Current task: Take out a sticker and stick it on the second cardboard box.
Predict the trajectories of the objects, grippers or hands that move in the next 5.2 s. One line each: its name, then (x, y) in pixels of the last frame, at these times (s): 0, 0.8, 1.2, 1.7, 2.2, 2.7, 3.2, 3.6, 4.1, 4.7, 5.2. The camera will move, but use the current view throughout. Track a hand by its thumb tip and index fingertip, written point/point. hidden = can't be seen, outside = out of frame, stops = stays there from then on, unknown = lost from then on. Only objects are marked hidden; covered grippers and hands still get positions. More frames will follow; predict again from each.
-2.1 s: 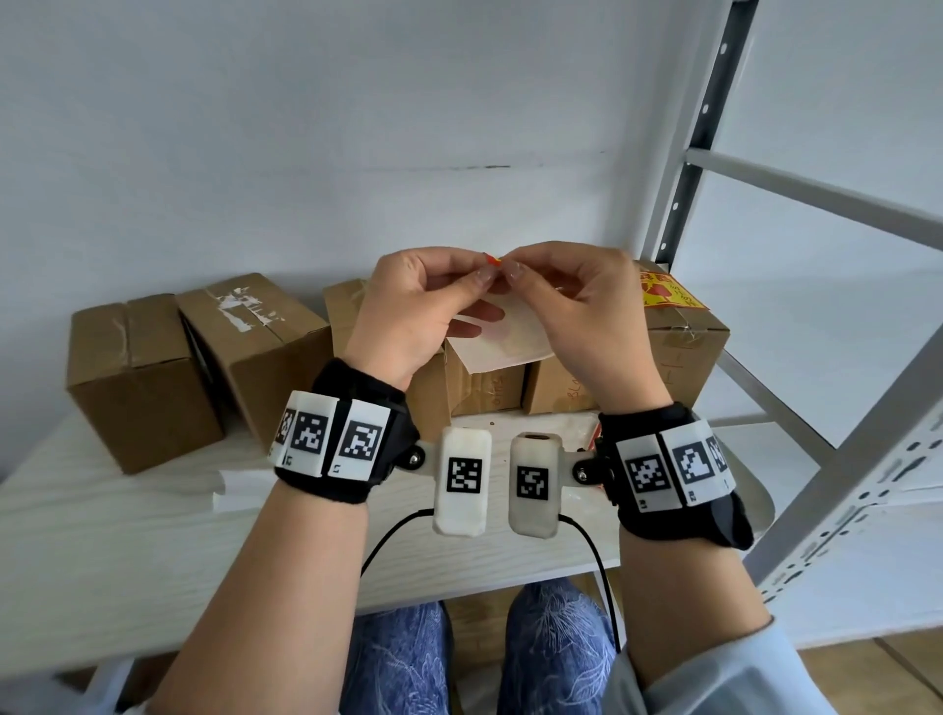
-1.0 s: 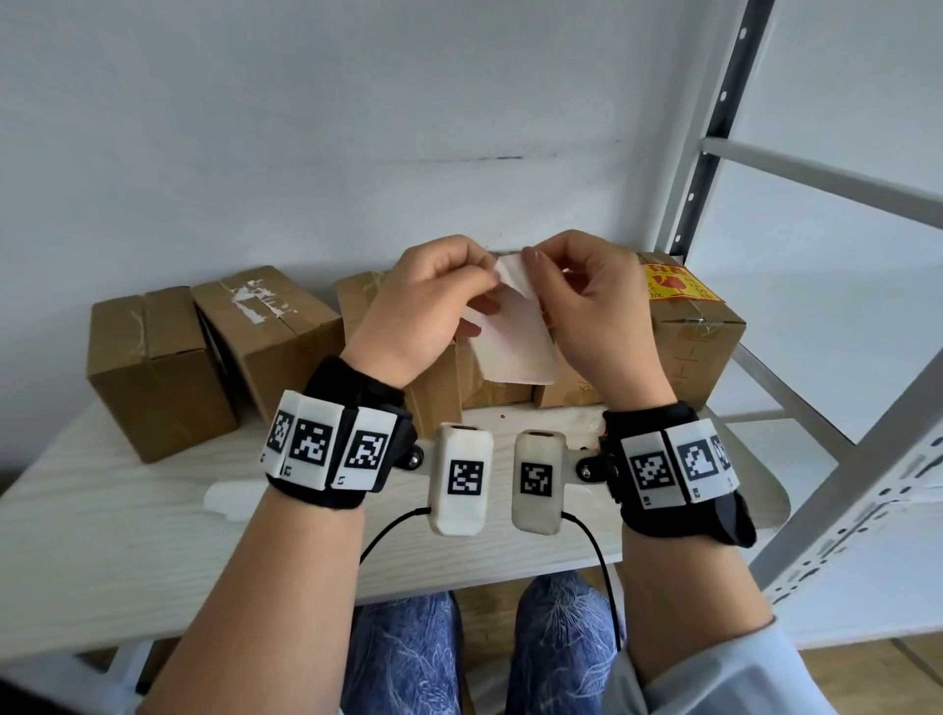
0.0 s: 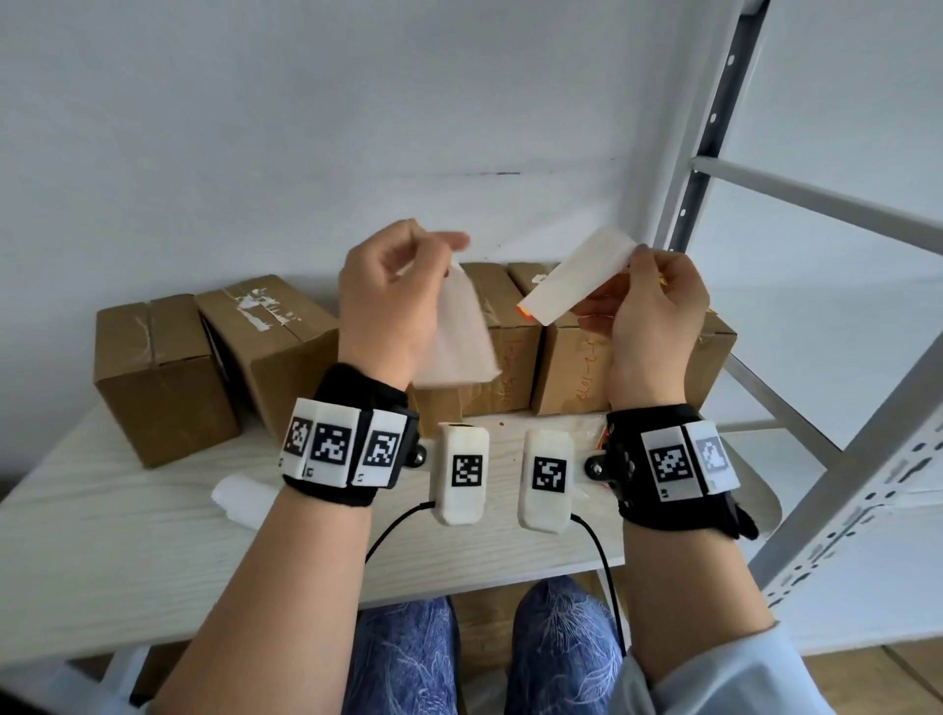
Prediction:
red and yellow fragile sticker: (578, 276) (481, 283) (404, 251) (379, 283) (381, 290) (388, 298) (390, 303) stops
white sticker backing paper: (457, 332) (454, 390) (380, 369) (360, 365) (359, 358) (371, 361) (371, 359) (364, 357) (374, 362) (381, 363) (380, 368)
left hand: (435, 242)/(449, 274) (455, 284)/(454, 301) (354, 280)/(361, 328) (353, 304)/(342, 345) (354, 311)/(349, 340) (363, 312)/(356, 338) (362, 315)/(363, 339) (365, 315)/(360, 337) (366, 320)/(355, 339) (367, 323)/(355, 344) (374, 324)/(344, 348)
right hand: (646, 250)/(625, 263) (506, 217)/(493, 238) (445, 247)/(465, 246) (435, 279)/(426, 269) (434, 286)/(417, 283) (441, 294)/(426, 290) (444, 297)/(428, 295) (444, 298)/(428, 297) (442, 297)/(427, 302) stops

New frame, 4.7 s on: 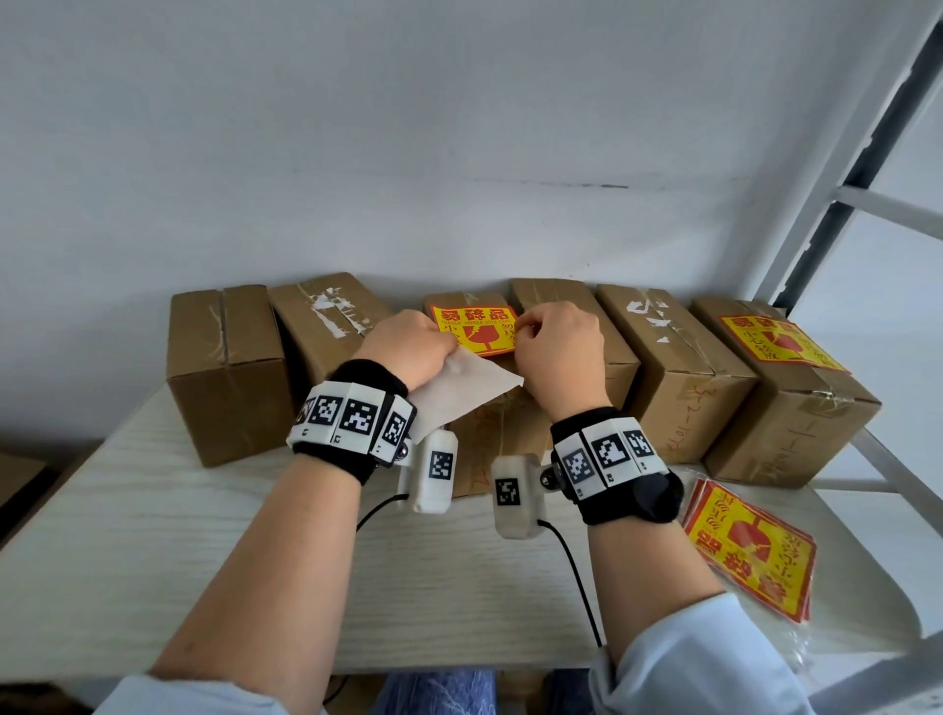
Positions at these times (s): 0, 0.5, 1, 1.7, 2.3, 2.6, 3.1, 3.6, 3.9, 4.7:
red and yellow fragile sticker: (476, 329) (477, 326) (485, 327) (473, 332) (485, 336) (473, 339) (607, 177) (885, 184) (865, 212) (862, 212)
white sticker backing paper: (461, 388) (461, 393) (455, 424) (471, 410) (475, 421) (477, 446) (636, 407) (924, 375) (904, 353) (536, 324)
cardboard box with shipping label: (486, 413) (486, 413) (486, 413) (486, 413) (510, 424) (506, 422) (693, 297) outside (914, 266) (862, 294)
left hand: (450, 341)/(438, 365) (457, 343)/(426, 368) (468, 355)/(471, 312) (478, 349)/(458, 304) (469, 351)/(438, 312) (473, 362)/(426, 330) (613, 234)/(558, 153) (926, 243)/(867, 186) (903, 251)/(858, 213) (456, 284)/(477, 278)
right hand: (537, 318)/(518, 326) (532, 321)/(518, 329) (519, 332)/(528, 326) (490, 333)/(472, 310) (540, 370)/(544, 387) (526, 379)/(553, 411) (741, 274)/(741, 253) outside outside (655, 320)/(664, 296)

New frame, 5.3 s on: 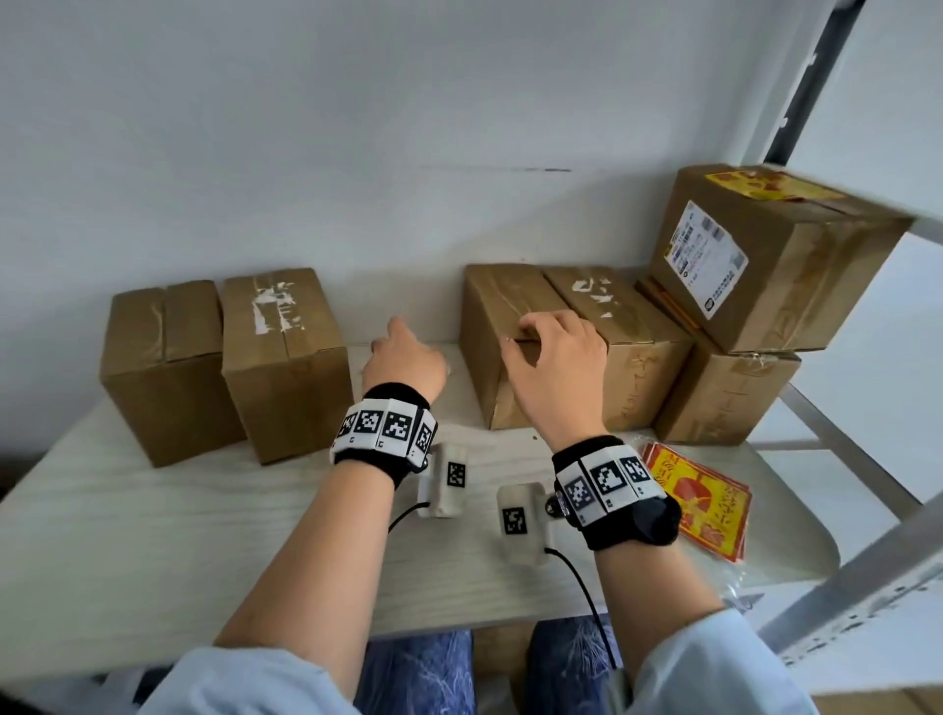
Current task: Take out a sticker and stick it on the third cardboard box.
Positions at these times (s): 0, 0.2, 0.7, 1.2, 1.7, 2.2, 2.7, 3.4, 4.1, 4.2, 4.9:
white sticker backing paper: (362, 364) (395, 374) stops
taped plain cardboard box: (504, 332) (504, 332) (510, 326) (497, 394) (475, 401) (451, 390) (502, 400) (482, 399) stops
plastic pack of fragile stickers: (701, 500) (701, 500) (701, 500) (701, 500) (701, 500) (701, 500) (701, 500) (731, 520) (740, 514) (744, 517) (785, 518)
left hand: (430, 352)/(404, 325) (478, 337)/(451, 314) (531, 328)/(510, 305) (482, 370)/(475, 333) (506, 351)/(437, 351) (449, 345)/(422, 391) (559, 379)/(485, 381) (674, 527)/(679, 525) (686, 505)/(717, 511) (686, 506)/(729, 502) (733, 472)/(733, 473)
right hand: (507, 337)/(519, 323) (511, 341)/(522, 324) (551, 361)/(537, 331) (535, 357)/(546, 333) (524, 373)/(532, 345) (502, 402)/(521, 376) (557, 369)/(552, 352) (702, 504)/(714, 493) (728, 484)/(725, 488) (738, 476)/(733, 483) (770, 446)/(751, 457)

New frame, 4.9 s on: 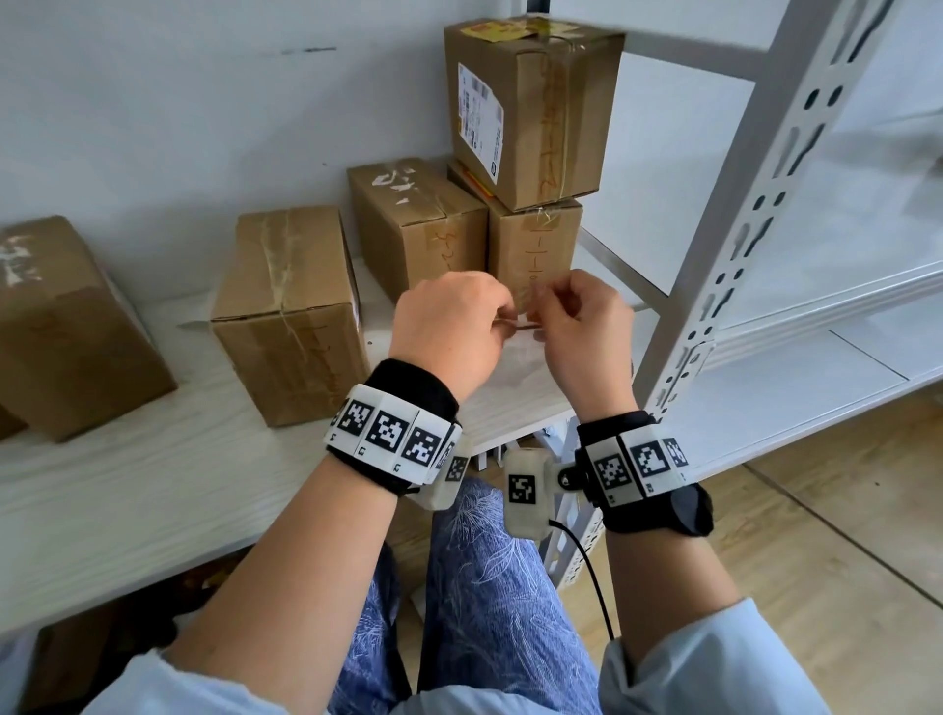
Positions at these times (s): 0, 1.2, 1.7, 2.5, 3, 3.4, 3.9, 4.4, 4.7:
plastic pack of fragile stickers: (520, 330) (470, 341) stops
red and yellow fragile sticker: (519, 323) (498, 264) (434, 236) (461, 260) (449, 283) (448, 287) (421, 282) (214, 122) outside
white sticker backing paper: hidden hidden hidden (468, 244) (436, 337) (433, 340) (432, 296) (357, 171) (155, 106)
left hand: (512, 314)/(515, 316) (416, 274)/(451, 257) (457, 291)/(447, 233) (431, 257)/(441, 292) (447, 266)/(450, 315) (440, 263)/(437, 322) (402, 248)/(413, 266) (85, 99)/(132, 120) outside
right hand: (541, 283)/(533, 299) (600, 241)/(538, 277) (499, 263)/(482, 278) (454, 256)/(436, 276) (472, 252)/(450, 276) (459, 260)/(439, 273) (475, 269)/(462, 285) (482, 225)/(461, 233) (362, 164)/(339, 179)

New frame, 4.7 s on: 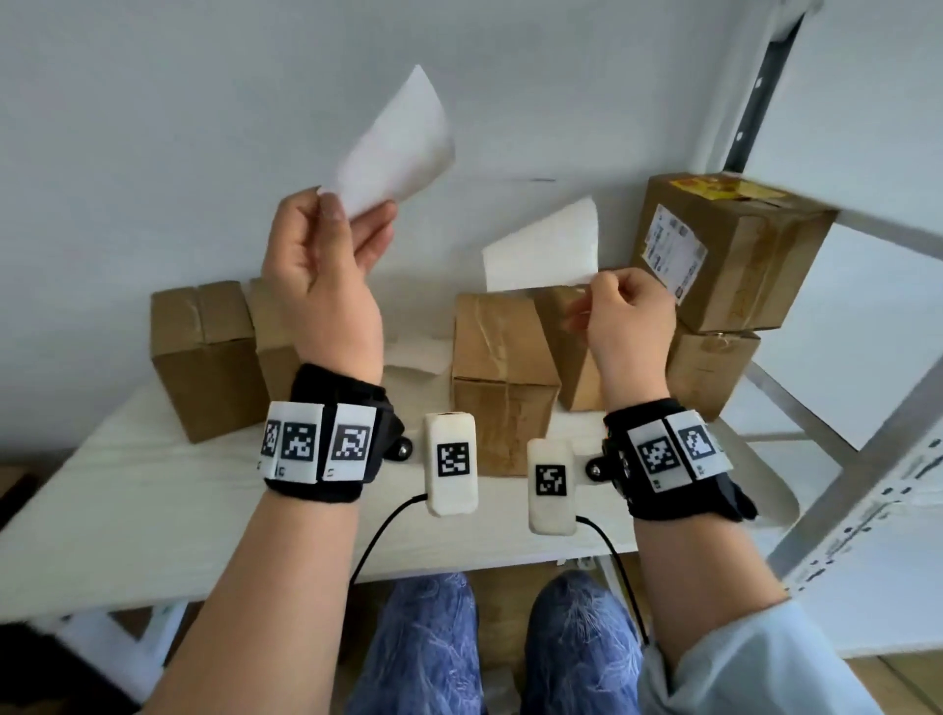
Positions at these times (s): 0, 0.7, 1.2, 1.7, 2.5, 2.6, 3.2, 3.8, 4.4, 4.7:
red and yellow fragile sticker: (395, 147) (429, 236) (501, 302) (508, 297) (497, 320) (497, 320) (496, 326) (491, 329) (490, 333) (498, 335)
white sticker backing paper: (545, 249) (338, 464) stops
left hand: (327, 200)/(346, 203) (373, 260)/(395, 259) (464, 297)/(478, 302) (475, 292)/(451, 274) (462, 317)/(466, 307) (461, 316)/(466, 309) (480, 322)/(477, 319) (485, 324)/(477, 317) (479, 330)/(479, 312) (471, 329)/(465, 303)
right hand: (604, 283)/(583, 291) (511, 229)/(467, 258) (536, 285)/(556, 270) (544, 290)/(551, 288) (535, 304)/(528, 296) (534, 304)/(528, 295) (520, 314)/(522, 303) (510, 322)/(518, 290) (503, 329)/(518, 314) (520, 328)/(543, 327)

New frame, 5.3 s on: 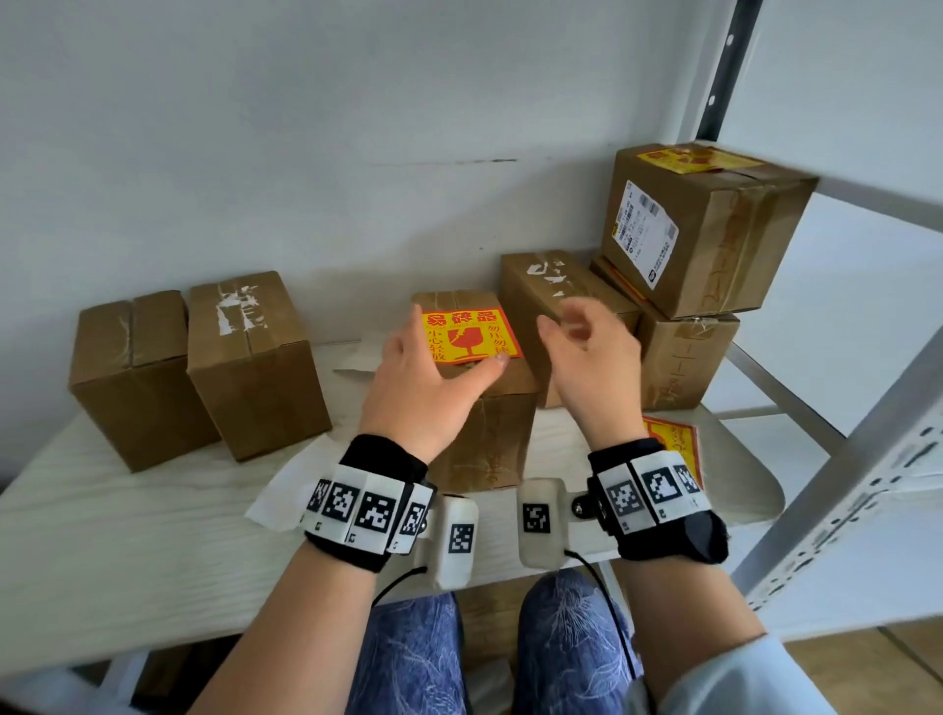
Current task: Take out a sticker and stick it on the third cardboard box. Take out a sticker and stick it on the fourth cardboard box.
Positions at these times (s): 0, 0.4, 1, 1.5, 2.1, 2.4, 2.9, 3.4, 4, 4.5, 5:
taped plain cardboard box: (479, 391) (477, 374) (446, 347) (523, 310) (578, 314) (585, 333) (584, 327) stops
cardboard box with torn label marks: (553, 302) (558, 307) (540, 332) (734, 149) (750, 160) (707, 163) (480, 283) (480, 345) (509, 343) (523, 362) (523, 362)
red and yellow fragile sticker: (469, 335) (463, 332) (435, 302) (512, 269) (553, 275) (549, 278) (562, 278) (575, 279) stops
left hand: (507, 352)/(429, 304) (550, 381)/(452, 326) (509, 359)/(431, 313) (593, 323)/(511, 285) (633, 321)/(570, 278) (579, 334)/(515, 284) (422, 314)/(429, 299) (483, 340)/(470, 319) (564, 352)/(505, 302) (686, 438)/(645, 382) (655, 468)/(691, 478)
right hand: (544, 313)/(555, 301) (542, 326)/(585, 292) (528, 327)/(571, 300) (678, 181)/(771, 156) (698, 175)/(776, 159) (657, 188)/(739, 168) (471, 291)/(534, 271) (474, 359)/(503, 344) (626, 341)/(642, 317) (664, 510)/(661, 466) (706, 445)/(689, 441)

